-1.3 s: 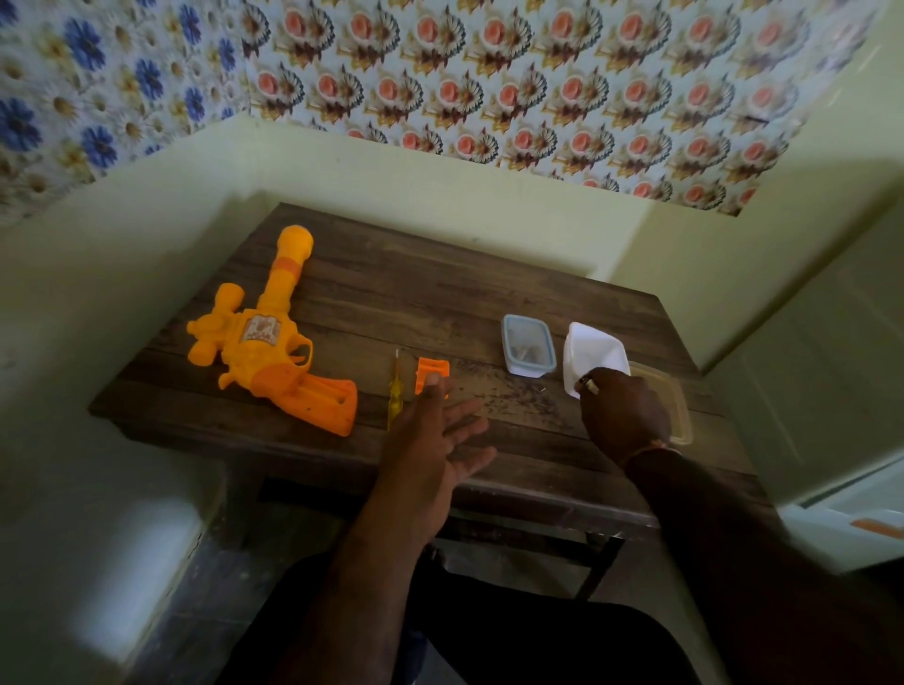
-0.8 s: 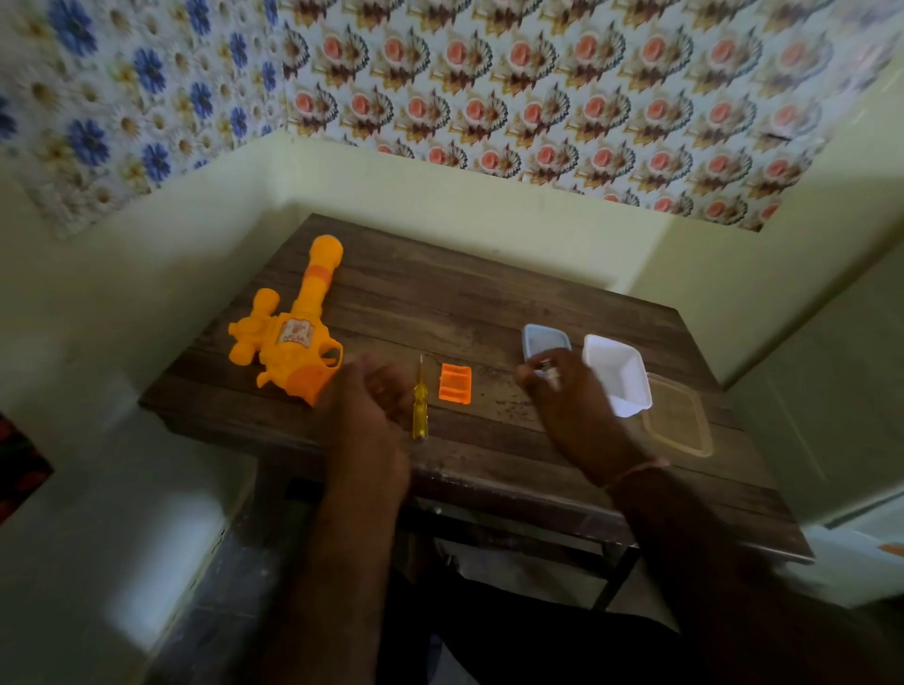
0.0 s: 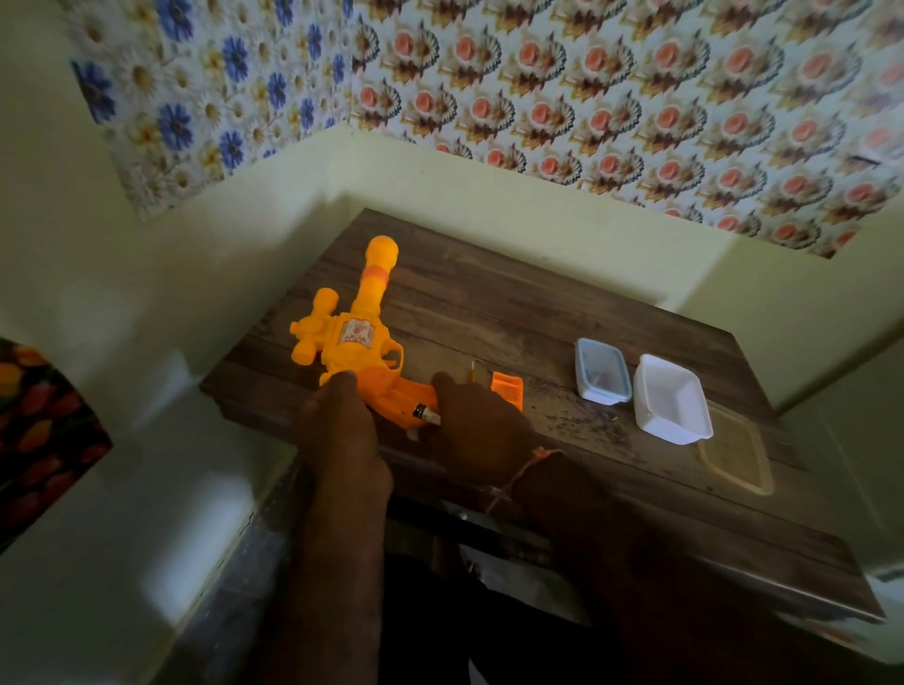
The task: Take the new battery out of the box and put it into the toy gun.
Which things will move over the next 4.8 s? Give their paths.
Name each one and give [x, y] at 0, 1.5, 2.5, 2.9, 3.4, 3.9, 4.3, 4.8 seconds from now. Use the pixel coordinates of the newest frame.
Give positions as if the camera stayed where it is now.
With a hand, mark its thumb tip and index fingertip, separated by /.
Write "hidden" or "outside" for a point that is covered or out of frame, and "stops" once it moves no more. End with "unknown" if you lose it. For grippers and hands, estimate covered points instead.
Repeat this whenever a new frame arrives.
orange and yellow toy gun: [360, 340] [478, 354] [496, 343] [510, 351] [518, 357] [518, 359] [506, 366] [489, 349]
gold and black AA battery: [427, 415] [633, 490] [583, 447] [559, 440] [540, 443] [526, 442] [516, 442] [505, 442]
gold and black AA battery: hidden [632, 536] [613, 510] [611, 455] hidden hidden hidden hidden
left hand: [346, 368]/[354, 368] [478, 379]/[484, 373] [487, 380]/[506, 371] [502, 378]/[517, 373] [506, 387]/[521, 378] [505, 389]/[525, 381] [498, 389]/[509, 387] [472, 379]/[497, 382]
right hand: [404, 427]/[430, 389] [647, 435]/[586, 452] [585, 468]/[574, 444] [560, 428]/[551, 435] [538, 429]/[522, 405] [518, 441]/[513, 419] [514, 498]/[509, 429] [586, 414]/[565, 422]

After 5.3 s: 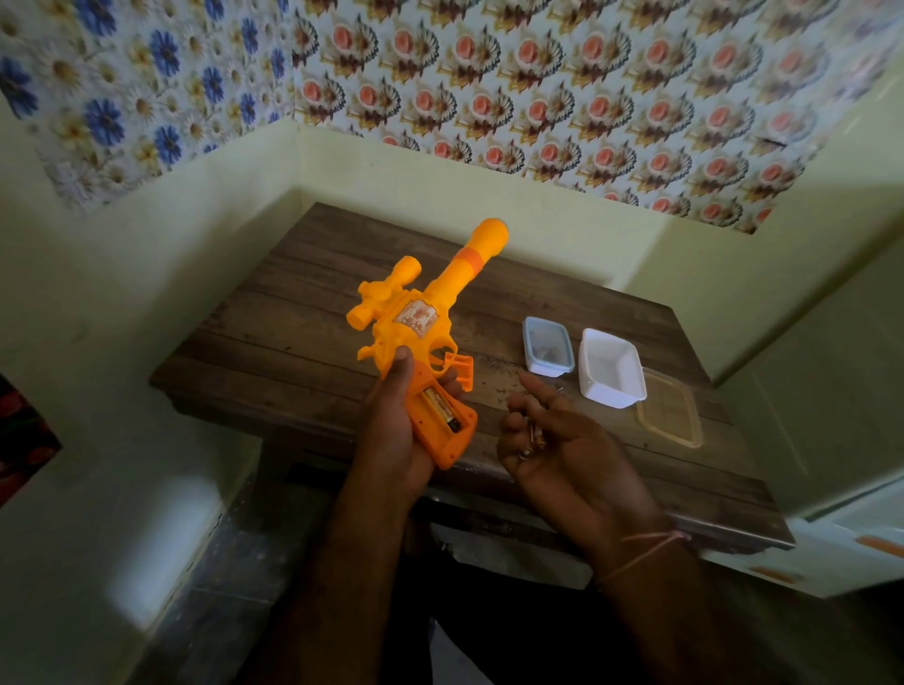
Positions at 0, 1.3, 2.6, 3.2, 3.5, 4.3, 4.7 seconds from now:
orange and yellow toy gun: [418, 331] [442, 339] [437, 337] stops
gold and black AA battery: [442, 410] hidden [458, 414] [461, 414] [460, 413] stops
gold and black AA battery: [534, 435] [473, 394] [500, 397] [501, 397] [497, 407] [461, 427] [453, 419]
left hand: [404, 353]/[429, 358] [429, 358]/[460, 360] [425, 356]/[459, 358] [423, 356]/[457, 364] [423, 357]/[457, 360] [425, 357]/[459, 367] [422, 352]/[453, 361]
right hand: [520, 409]/[511, 375] [445, 391]/[457, 379] [488, 408]/[471, 367] [479, 406]/[491, 378] [480, 386]/[495, 378] [453, 439]/[456, 432] [470, 434]/[455, 423]

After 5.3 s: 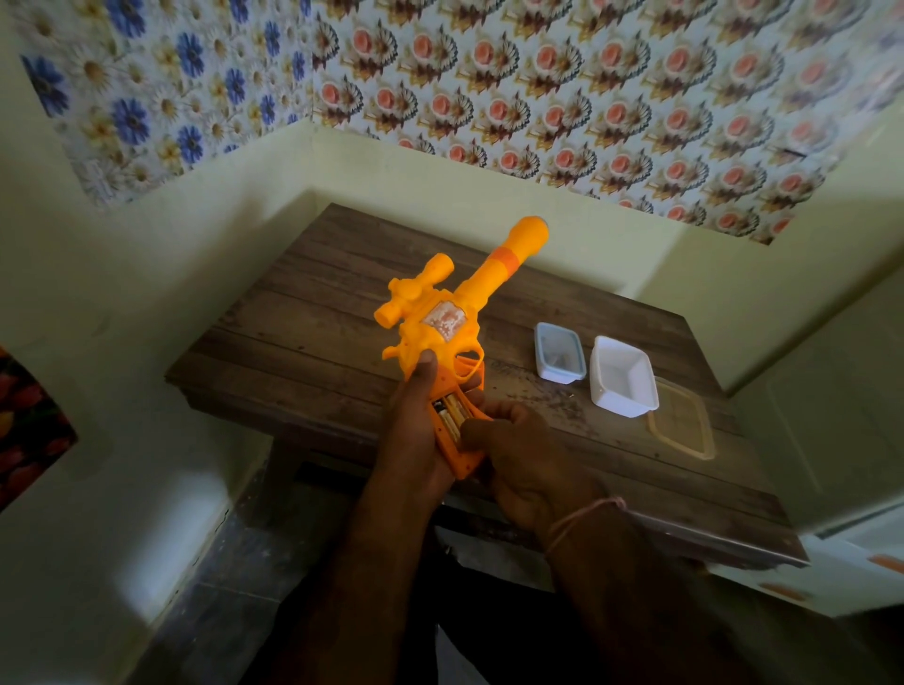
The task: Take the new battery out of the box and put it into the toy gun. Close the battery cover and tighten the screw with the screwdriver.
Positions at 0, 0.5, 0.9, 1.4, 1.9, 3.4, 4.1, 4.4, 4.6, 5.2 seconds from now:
orange and yellow toy gun: [445, 332] [372, 313] [352, 317] [362, 315] [380, 313] [391, 310] [400, 312] [393, 309] [393, 313] [405, 313]
gold and black AA battery: [459, 411] [402, 393] [386, 391] [396, 388] [414, 376] hidden hidden hidden hidden hidden
gold and black AA battery: [448, 419] [390, 400] [374, 398] [385, 396] [407, 385] hidden hidden hidden hidden hidden
orange battery cover: [472, 373] [472, 373] [468, 373] [477, 349] [446, 386] [437, 395] [434, 395] [425, 395] [421, 393] [436, 410]
left hand: [427, 350]/[461, 372] [356, 341]/[397, 346] [340, 341]/[375, 344] [349, 340]/[381, 341] [385, 336]/[407, 347] [401, 342]/[429, 344] [426, 361]/[431, 344] [427, 365]/[433, 346] [426, 359]/[440, 352] [430, 356]/[440, 351]
right hand: [452, 435]/[456, 406] [476, 406]/[473, 407] [462, 386]/[470, 358] [476, 380]/[472, 350] [425, 414]/[443, 369] [424, 420]/[443, 369] [431, 423]/[441, 390] [422, 419]/[435, 377] [425, 419]/[432, 388] [420, 428]/[433, 382]

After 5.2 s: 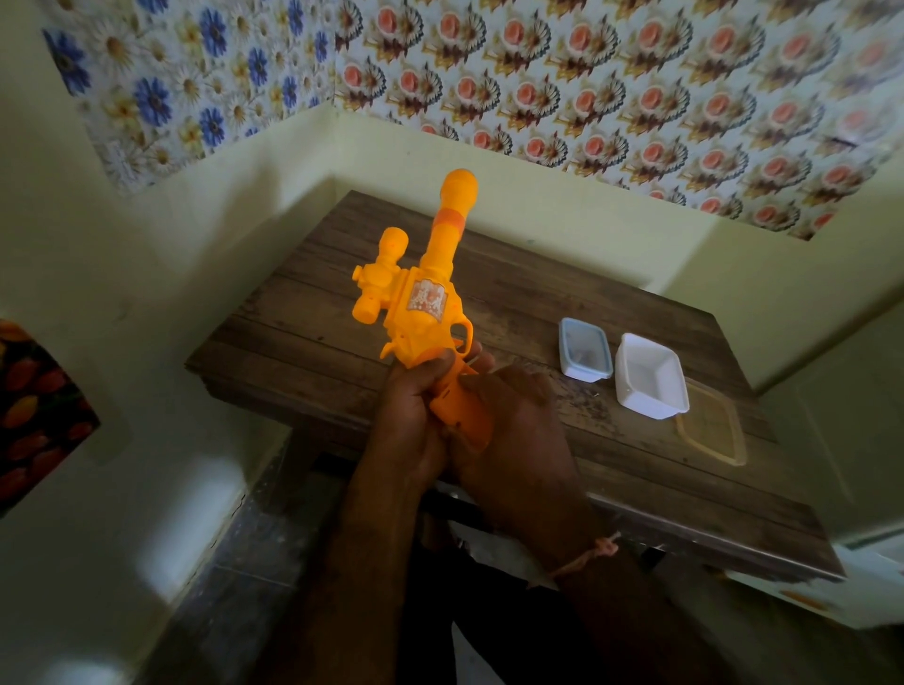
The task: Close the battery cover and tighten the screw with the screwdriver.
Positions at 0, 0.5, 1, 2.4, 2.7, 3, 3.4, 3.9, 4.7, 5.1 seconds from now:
orange and yellow toy gun: [429, 306] [437, 313] [434, 315] [406, 313] [411, 311] [414, 311] [421, 309] stops
orange battery cover: [460, 408] [470, 410] [463, 396] [456, 394] [462, 395] [464, 396] [471, 401] [463, 389] [476, 389] [477, 392]
small metal screw: [593, 397] [593, 397] [593, 397] hidden [592, 397] [599, 411] [504, 399] [463, 411] hidden hidden
left hand: [455, 352]/[464, 347] [442, 347]/[466, 346] [437, 348]/[470, 344] [451, 369]/[431, 331] [454, 371]/[442, 330] [456, 372]/[446, 333] [464, 376]/[446, 337] [463, 361]/[449, 333] [470, 363]/[439, 326] [465, 364]/[444, 323]
right hand: [444, 427]/[458, 379] [459, 427]/[459, 384] [464, 421]/[470, 381] [592, 421]/[594, 392] [596, 409]/[590, 386] [602, 420]/[602, 409] [500, 403]/[497, 398] [466, 411]/[462, 413] [463, 405]/[482, 377] [462, 395]/[466, 389]

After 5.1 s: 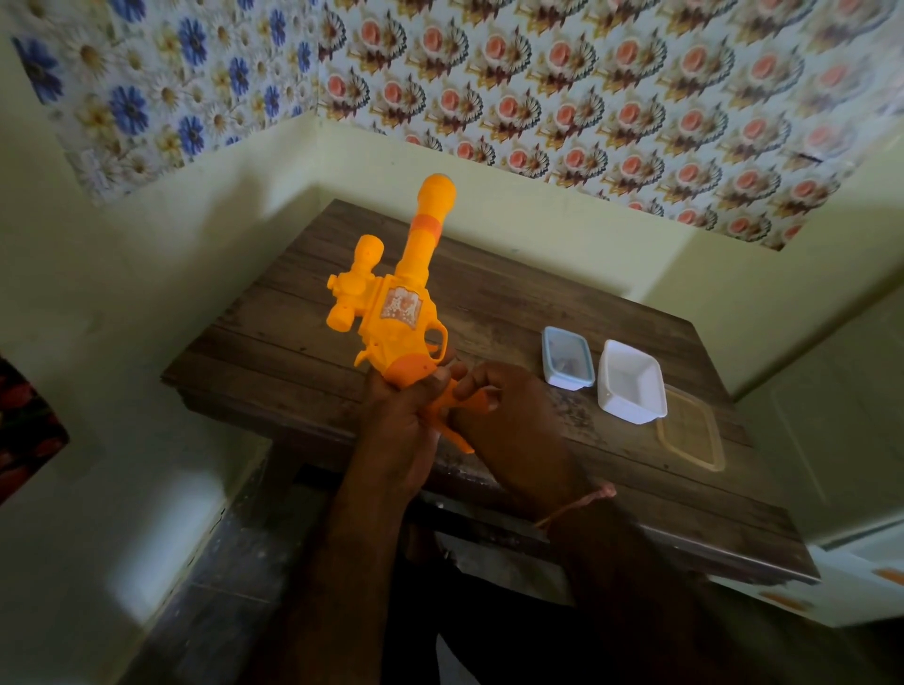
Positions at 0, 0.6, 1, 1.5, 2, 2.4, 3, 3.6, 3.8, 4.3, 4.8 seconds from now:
orange and yellow toy gun: [404, 314] [392, 314] [381, 315] [376, 318] [369, 319] [319, 316] [359, 309] [423, 331] [415, 330] [418, 332] [418, 341]
orange battery cover: [460, 403] [440, 394] [438, 390] [431, 396] [424, 390] [385, 393] [406, 401] [461, 428] [456, 426] [457, 428] [454, 434]
yellow screwdriver: hidden hidden hidden hidden hidden [438, 395] [500, 359] [533, 413] [523, 412] [507, 409] [480, 401]
small metal screw: hidden hidden hidden hidden hidden hidden [388, 409] [443, 426] [438, 436] [438, 443] [440, 444]
left hand: [449, 375]/[428, 333] [441, 373]/[436, 349] [435, 366]/[435, 351] [431, 369]/[426, 352] [422, 366]/[417, 348] [375, 358]/[359, 331] [364, 335]/[389, 329] [424, 347]/[443, 353] [417, 351]/[439, 355] [424, 353]/[439, 353] [428, 353]/[434, 352]
right hand: [445, 406]/[449, 400] [439, 410]/[438, 406] [431, 423]/[429, 399] [434, 446]/[431, 415] [422, 428]/[418, 395] [443, 403]/[458, 376] [512, 374]/[517, 365] [541, 400]/[540, 400] [529, 404]/[527, 400] [491, 401]/[518, 385] [472, 383]/[491, 366]

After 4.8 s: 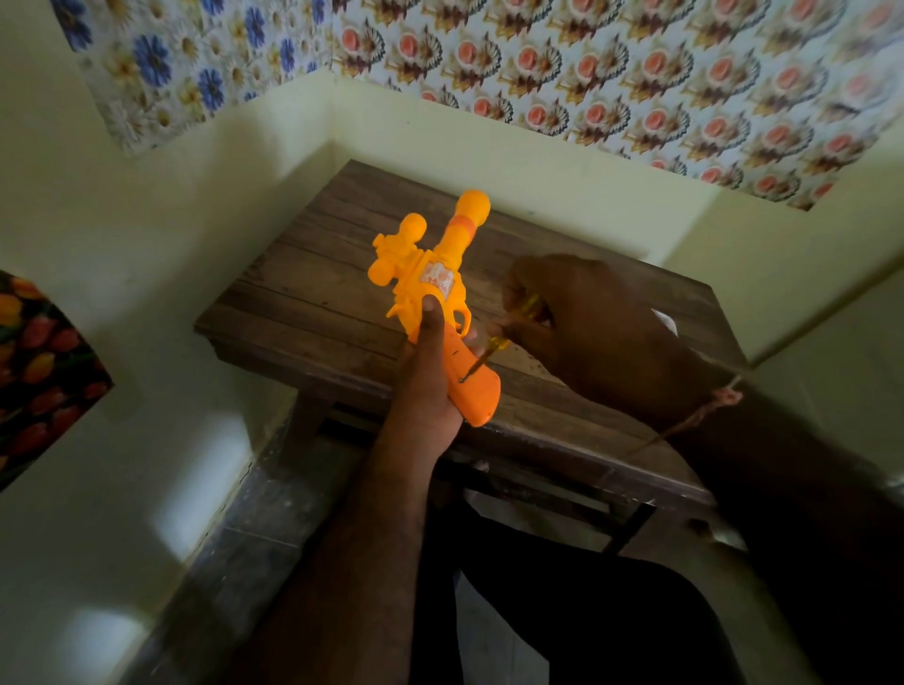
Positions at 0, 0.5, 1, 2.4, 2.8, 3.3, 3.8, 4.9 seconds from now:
orange and yellow toy gun: [438, 291] [434, 290] [433, 289] [424, 286] [422, 287] stops
orange battery cover: [472, 380] [469, 378] [468, 377] [461, 375] [460, 376] stops
yellow screwdriver: [499, 340] [502, 357] [500, 358] [499, 356] [497, 356] [490, 349] stops
small metal screw: [460, 381] [457, 377] [457, 376] [449, 375] stops
left hand: [448, 298]/[452, 305] [445, 301]/[452, 302] [445, 305]/[450, 298] [425, 301]/[444, 306] [424, 304]/[443, 306] [424, 299]/[446, 302] stops
right hand: [491, 323]/[509, 308] [494, 317]/[519, 337] [492, 331]/[516, 340] [487, 361]/[483, 339] [492, 357]/[489, 341] [486, 343]/[495, 336] [477, 344]/[487, 331] [470, 340]/[491, 341]

